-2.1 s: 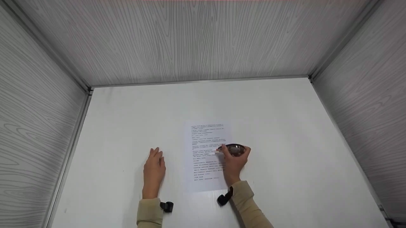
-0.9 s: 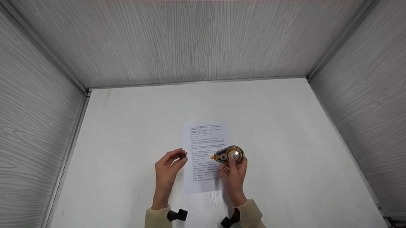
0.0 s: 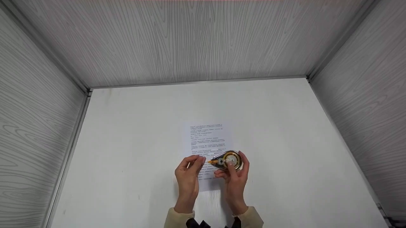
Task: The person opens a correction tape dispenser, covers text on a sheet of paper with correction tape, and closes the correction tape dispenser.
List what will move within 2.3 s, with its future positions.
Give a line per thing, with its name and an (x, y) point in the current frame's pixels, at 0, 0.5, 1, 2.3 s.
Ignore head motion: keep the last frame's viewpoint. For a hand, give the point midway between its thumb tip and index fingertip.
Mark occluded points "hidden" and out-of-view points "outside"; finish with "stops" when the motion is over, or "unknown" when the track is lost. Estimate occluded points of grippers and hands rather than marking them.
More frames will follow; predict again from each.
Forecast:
correction tape dispenser: (227, 160) (227, 161) (227, 161) (217, 161)
small dark dispenser cap: (202, 159) (208, 162) (212, 162) (203, 163)
left hand: (199, 154) (204, 155) (208, 156) (200, 154)
right hand: (232, 153) (231, 154) (230, 154) (221, 154)

